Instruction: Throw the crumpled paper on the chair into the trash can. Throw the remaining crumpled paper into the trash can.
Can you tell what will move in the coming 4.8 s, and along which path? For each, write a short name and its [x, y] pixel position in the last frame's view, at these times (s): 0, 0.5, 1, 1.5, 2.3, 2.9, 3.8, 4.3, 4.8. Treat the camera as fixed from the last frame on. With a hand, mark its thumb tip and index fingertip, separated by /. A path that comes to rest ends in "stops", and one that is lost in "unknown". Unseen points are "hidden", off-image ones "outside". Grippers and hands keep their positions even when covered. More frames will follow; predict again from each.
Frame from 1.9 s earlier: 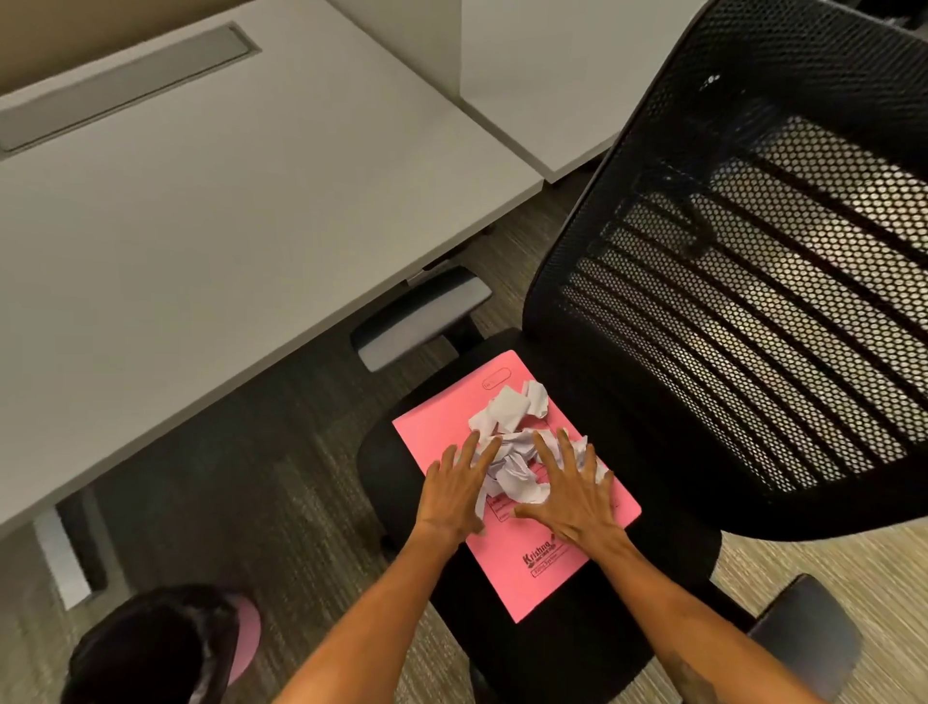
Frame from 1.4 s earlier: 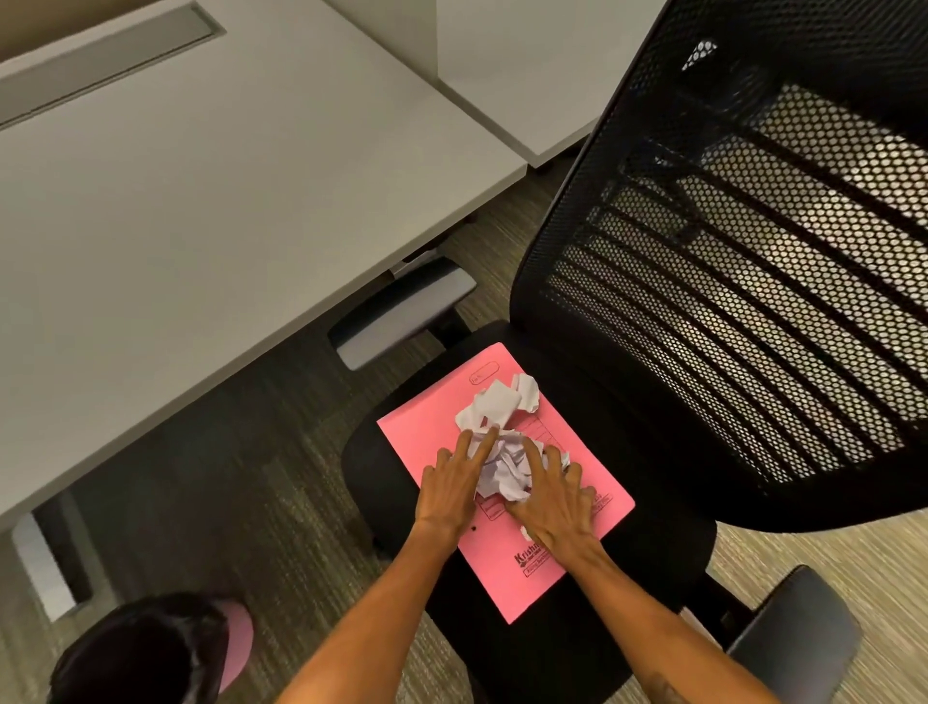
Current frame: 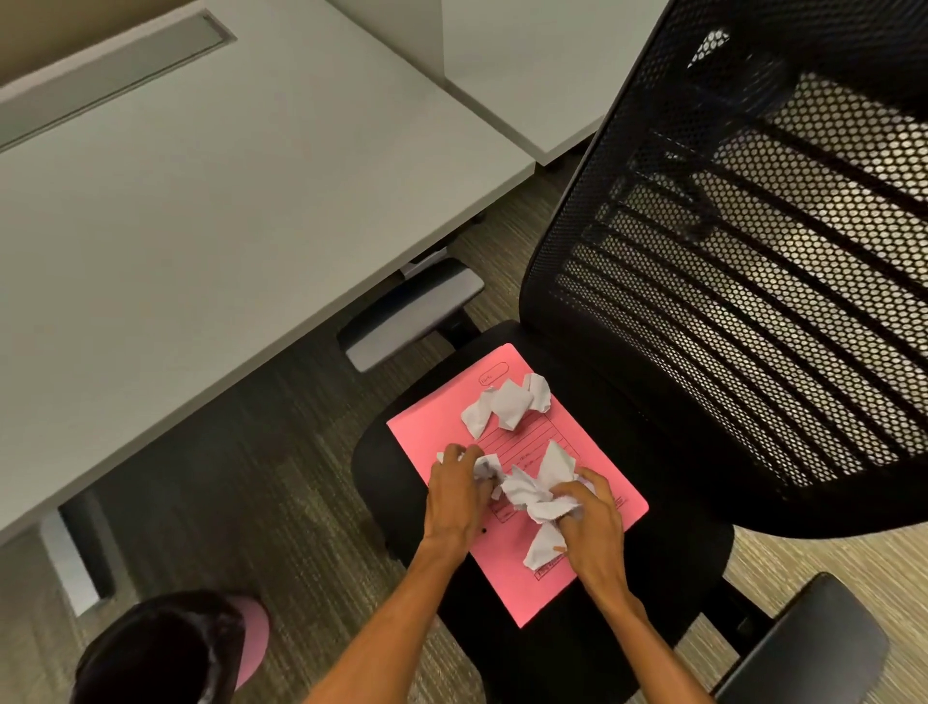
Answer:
crumpled white paper bunch: [519, 488] [519, 492] [500, 501] [440, 519] [174, 682] [169, 689] [186, 671] stops
left hand: [490, 475]/[485, 456] [495, 475]/[479, 472] [475, 492]/[465, 491] [404, 529]/[392, 528] outside outside outside [71, 674]/[4, 663] [226, 569]/[185, 525]
right hand: [560, 509]/[550, 497] [559, 526]/[558, 518] [541, 536]/[535, 521] [437, 584]/[416, 571] outside outside/[88, 700] outside/[53, 669] [87, 675]/[79, 620] [245, 578]/[235, 512]

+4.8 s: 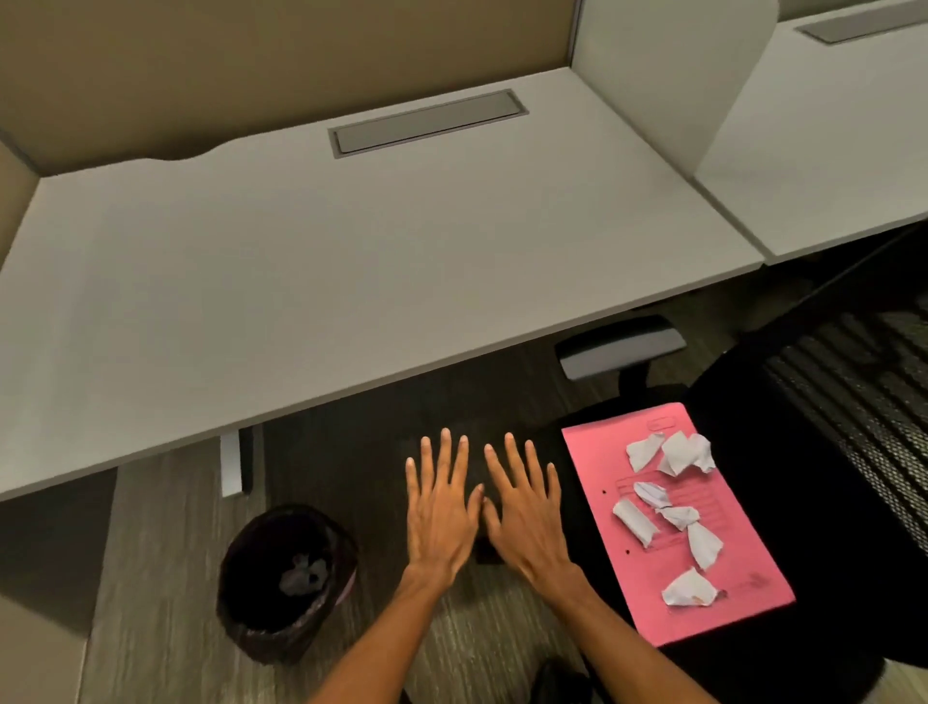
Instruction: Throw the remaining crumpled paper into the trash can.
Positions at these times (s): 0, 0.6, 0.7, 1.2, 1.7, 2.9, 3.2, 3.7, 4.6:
crumpled white paper scraps: [673, 505] [673, 505] [673, 505] [673, 505] [692, 506] [675, 529] [682, 536] [682, 537] [656, 516]
left hand: [478, 482]/[458, 438] [686, 539]/[661, 470] [693, 553]/[677, 472] [676, 523]/[700, 442] [692, 483]/[705, 444] [643, 545]/[692, 501] [660, 525]/[685, 504] [690, 516]/[694, 506] [644, 496]/[641, 480]
right hand: [486, 495]/[492, 444] [702, 505]/[732, 464] [721, 508]/[749, 467] [701, 482]/[719, 430] [715, 483]/[719, 450] [691, 606]/[697, 516] [715, 632]/[709, 521] [692, 584]/[684, 521] [673, 519]/[681, 510]

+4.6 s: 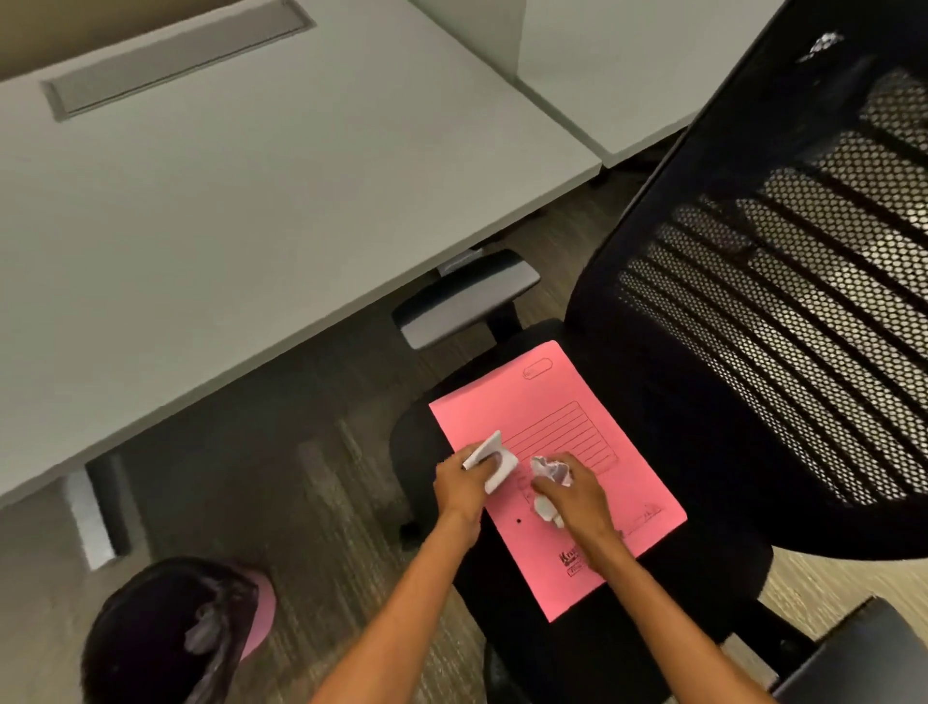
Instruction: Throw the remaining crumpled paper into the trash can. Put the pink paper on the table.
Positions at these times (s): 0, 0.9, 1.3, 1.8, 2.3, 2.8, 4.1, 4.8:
crumpled white paper scraps: [522, 473] [318, 533] [213, 607] [185, 641] [194, 632] stops
left hand: [499, 461]/[494, 444] [220, 562]/[239, 551] [64, 658]/[85, 656] outside [27, 697]/outside [11, 691]/[25, 683] [473, 502]/[469, 491] [522, 538]/[491, 534]
right hand: [531, 478]/[537, 464] [244, 555]/[253, 538] [90, 649]/[100, 634] [66, 679]/[77, 661] [40, 693]/[93, 635] [13, 698]/[43, 652] [535, 476]/[550, 427] [621, 495]/[651, 456]

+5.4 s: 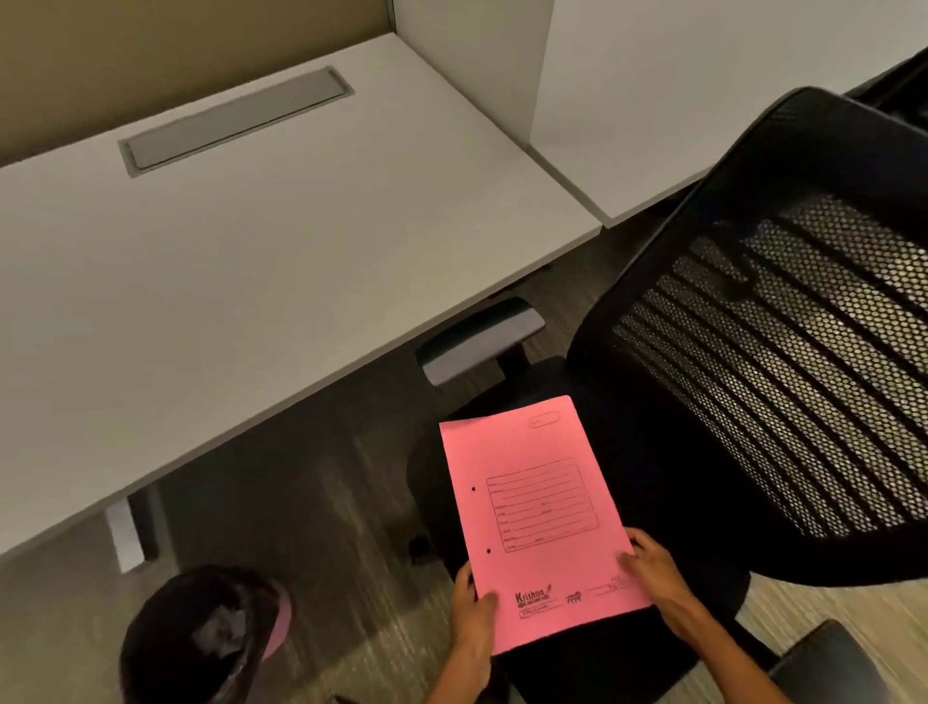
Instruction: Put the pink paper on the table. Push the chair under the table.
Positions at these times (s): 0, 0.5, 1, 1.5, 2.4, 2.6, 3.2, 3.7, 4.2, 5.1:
pink paper folder: [539, 515] [507, 480] [401, 393] [258, 353] [53, 258] [46, 237] [47, 225] [53, 215] [37, 210] [37, 210]
left hand: [493, 596]/[486, 563] [439, 595]/[419, 551] [300, 514]/[287, 489] [140, 517]/[114, 462] outside outside outside outside outside outside
right hand: [622, 559]/[610, 541] [591, 550]/[590, 523] [491, 464]/[479, 430] [362, 415]/[327, 362] [110, 267]/[84, 235] [93, 236]/[83, 217] [90, 224]/[89, 212] [95, 209]/[108, 191] [37, 207]/[46, 184] outside

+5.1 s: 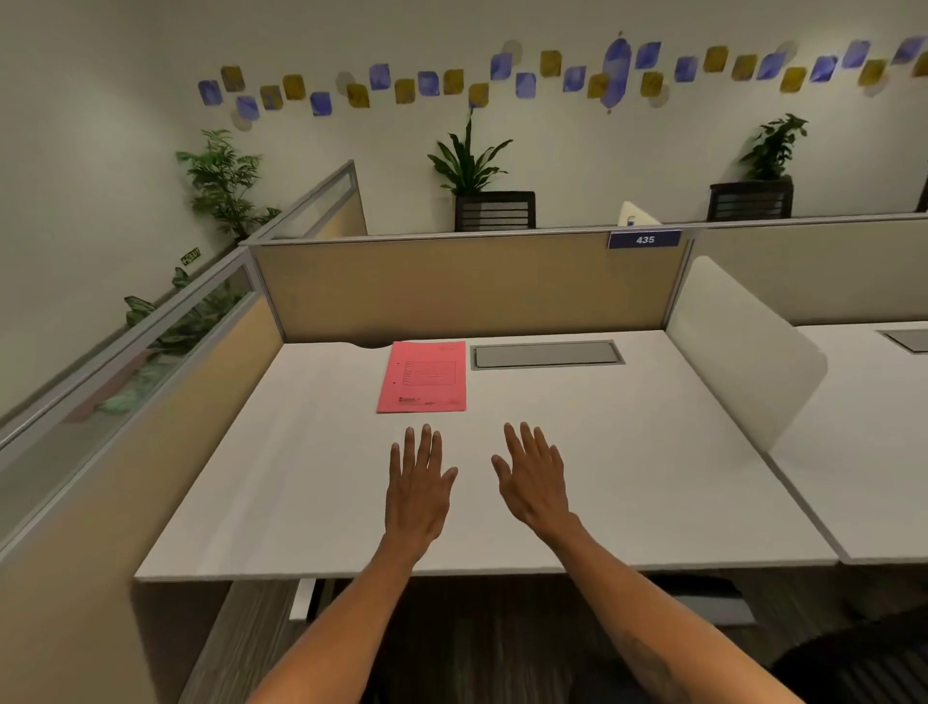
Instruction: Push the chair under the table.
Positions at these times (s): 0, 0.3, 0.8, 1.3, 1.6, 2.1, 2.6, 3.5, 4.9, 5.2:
black mesh office chair: [826, 668] [826, 668] [826, 668] [826, 668] [826, 668] [826, 668] [826, 668] [826, 668] outside outside
left hand: [453, 471]/[434, 433] [472, 501]/[448, 454] [519, 629]/[488, 561] outside outside outside outside outside outside outside
right hand: [498, 452]/[510, 422] [522, 491]/[536, 452] [596, 632]/[610, 567] outside outside outside outside outside outside outside

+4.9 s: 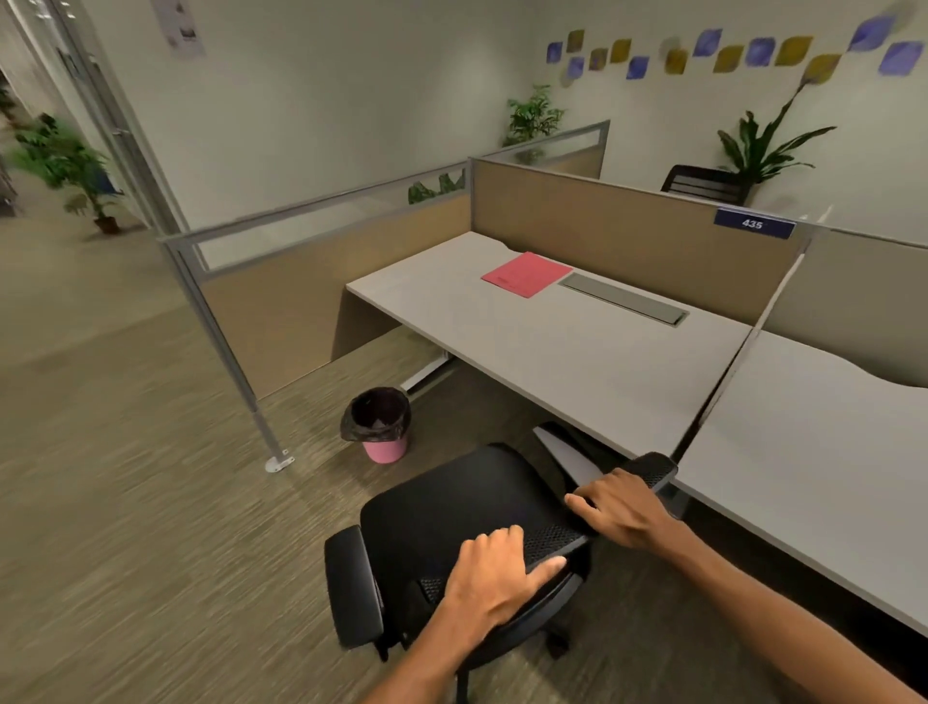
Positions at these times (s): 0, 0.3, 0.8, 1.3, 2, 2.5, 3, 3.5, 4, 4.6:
black mesh office chair: [486, 540] [473, 530] [436, 508] [421, 469] [416, 423] [411, 402] [417, 392] [428, 385] stops
left hand: [562, 559]/[515, 545] [494, 539]/[466, 512] [394, 474]/[394, 457] [361, 414]/[375, 403] [348, 354]/[367, 349] [349, 325]/[370, 325] [362, 312]/[385, 311] [379, 303]/[400, 304] [381, 300]/[401, 303] [384, 296]/[398, 299]
right hand: [564, 489]/[594, 514] [511, 489]/[533, 507] [413, 471]/[457, 475] [377, 414]/[419, 430] [355, 355]/[388, 375] [355, 326]/[382, 349] [366, 311]/[390, 332] [382, 302]/[407, 324] [385, 300]/[409, 322] [388, 303]/[416, 317]

